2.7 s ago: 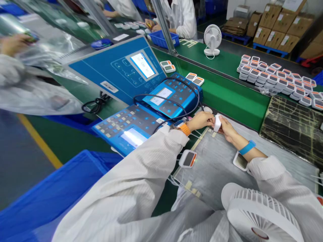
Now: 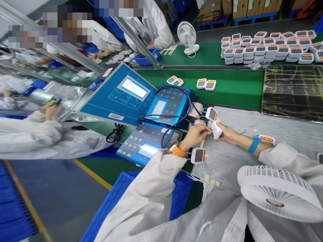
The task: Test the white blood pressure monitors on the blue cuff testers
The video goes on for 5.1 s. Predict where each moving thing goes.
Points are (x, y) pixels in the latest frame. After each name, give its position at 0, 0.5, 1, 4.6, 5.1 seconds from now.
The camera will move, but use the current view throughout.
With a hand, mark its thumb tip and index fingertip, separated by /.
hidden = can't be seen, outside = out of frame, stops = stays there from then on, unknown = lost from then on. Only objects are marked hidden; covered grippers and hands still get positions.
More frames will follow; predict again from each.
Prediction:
white desk fan with orange ring: (280, 195) (280, 195) (280, 195) (283, 176) (291, 73)
white and orange monitor: (216, 130) (215, 130) (210, 129) (207, 132) (207, 132)
white and orange monitor: (172, 80) (172, 80) (172, 80) hidden (251, 133)
white and orange monitor: (178, 83) (178, 83) (178, 83) hidden (245, 127)
left hand: (211, 132)/(211, 132) (212, 132)/(211, 133) (208, 139)/(210, 122) unknown
right hand: (215, 123)/(211, 128) (214, 124)/(211, 128) (202, 134)/(207, 126) (289, 178)/(268, 141) (297, 62)/(291, 50)

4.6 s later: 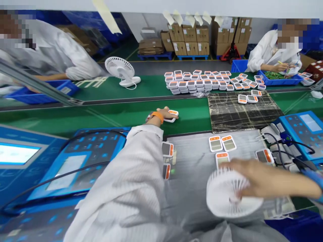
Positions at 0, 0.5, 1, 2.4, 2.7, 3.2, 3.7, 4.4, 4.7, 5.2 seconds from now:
white desk fan with orange ring: (233, 194) (221, 102) stops
white and orange monitor: hidden (195, 165) hidden (191, 164) (188, 165) (159, 212) stops
white and orange monitor: hidden (200, 154) hidden hidden (207, 159) stops
right hand: (237, 193)/(216, 165) (220, 96)/(215, 88) (220, 88)/(220, 87) (192, 172)/(191, 158) (190, 176)/(187, 161) (158, 198)/(154, 206) (158, 199)/(153, 209) (155, 201)/(152, 211) (155, 202)/(154, 212) (157, 198)/(154, 211)

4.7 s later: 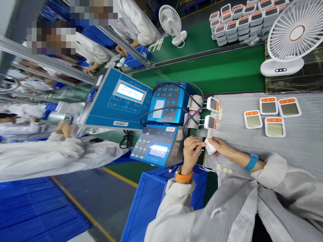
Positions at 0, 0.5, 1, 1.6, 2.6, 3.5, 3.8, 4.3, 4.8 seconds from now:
white and orange monitor: (289, 108) (289, 108) (289, 108) (289, 108) (289, 108) (289, 108) (289, 108) (289, 108) (290, 98)
white and orange monitor: (210, 146) (210, 146) (211, 145) (209, 146) (205, 144) (207, 144) (205, 144) (207, 140) (207, 140)
left hand: (204, 143)/(205, 145) (204, 143)/(205, 144) (205, 152)/(204, 149) (204, 149)/(205, 151) (203, 152)/(201, 144) (200, 148)/(201, 148) (199, 146)/(201, 148) (208, 142)/(205, 141) (290, 106)/(282, 99)
right hand: (207, 139)/(205, 145) (208, 137)/(206, 145) (209, 137)/(206, 143) (206, 139)/(204, 144) (198, 143)/(206, 138) (207, 154)/(204, 136) (205, 154)/(203, 136) (222, 147)/(219, 133) (293, 102)/(281, 99)

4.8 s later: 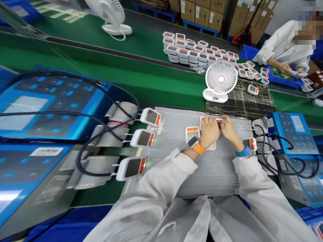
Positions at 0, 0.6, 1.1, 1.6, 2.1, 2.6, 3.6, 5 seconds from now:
white and orange monitor: (204, 122) (204, 122) (204, 122) (204, 122) (204, 122) (204, 122) (204, 122) (239, 135)
white and orange monitor: (220, 122) (237, 125) (241, 127) (242, 127) (241, 127) (242, 127) (245, 128) (245, 128)
white and orange monitor: (249, 144) (249, 144) (249, 144) (249, 144) (249, 144) (249, 144) (254, 146) (253, 97)
left hand: (220, 128)/(215, 122) (235, 131)/(238, 121) (240, 133)/(241, 121) (242, 133)/(244, 122) (242, 133)/(243, 122) (244, 134)/(244, 122) (250, 153)/(251, 139) (237, 142)/(244, 128)
right hand: (222, 125)/(216, 122) (249, 128)/(247, 129) (246, 125)/(245, 125) (247, 125)/(244, 126) (248, 129)/(245, 130) (249, 129)/(245, 131) (256, 144)/(253, 146) (241, 137)/(240, 135)

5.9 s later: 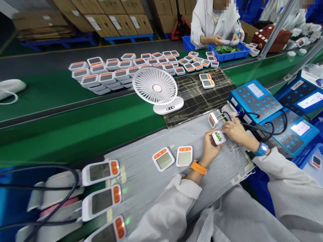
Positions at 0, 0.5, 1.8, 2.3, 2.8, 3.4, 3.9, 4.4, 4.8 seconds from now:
white and orange monitor: (218, 138) (219, 138) (219, 137) (220, 136) (224, 134) stops
white and orange monitor: (184, 156) (184, 156) (184, 156) (184, 156) (180, 157) (194, 151) (212, 154) (223, 154) (226, 151)
left hand: (222, 144)/(215, 132) (223, 143)/(216, 132) (225, 144)/(217, 131) (223, 142)/(219, 129) (204, 146)/(200, 135) (198, 158)/(186, 144) (219, 162)/(213, 145) (230, 159)/(222, 145) (234, 158)/(225, 143)
right hand: (225, 130)/(223, 134) (226, 130)/(223, 133) (226, 135)/(225, 137) (227, 134)/(224, 137) (234, 133)/(226, 132) (199, 152)/(195, 145) (226, 151)/(222, 145) (236, 145)/(232, 148) (233, 143)/(232, 147)

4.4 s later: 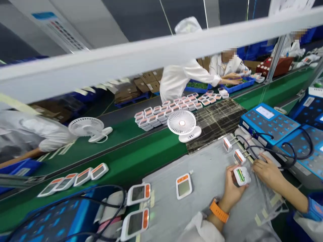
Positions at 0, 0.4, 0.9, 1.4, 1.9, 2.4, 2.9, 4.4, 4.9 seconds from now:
white and orange monitor: (241, 176) (243, 173) (245, 172) (246, 171) (246, 170) (245, 171) (248, 172) hidden (254, 176)
white and orange monitor: (99, 171) (99, 171) (99, 171) (99, 171) (99, 171) (99, 171) (99, 171) (160, 144) (159, 148)
white and orange monitor: (83, 177) (83, 177) (83, 177) (83, 177) (83, 177) (83, 177) (83, 177) (83, 177) (146, 155)
left hand: (248, 182)/(238, 165) (252, 181)/(240, 163) (255, 181)/(244, 162) (255, 180)/(244, 162) (250, 177)/(244, 159) (254, 178)/(242, 162) (257, 179)/(243, 163) unknown
right hand: (253, 165)/(250, 170) (249, 163)/(250, 168) (252, 162)/(251, 167) (250, 163)/(250, 167) (250, 162)/(249, 167) (255, 170)/(254, 171) (255, 168)/(254, 171) (145, 157)/(140, 147) (133, 157)/(137, 150)

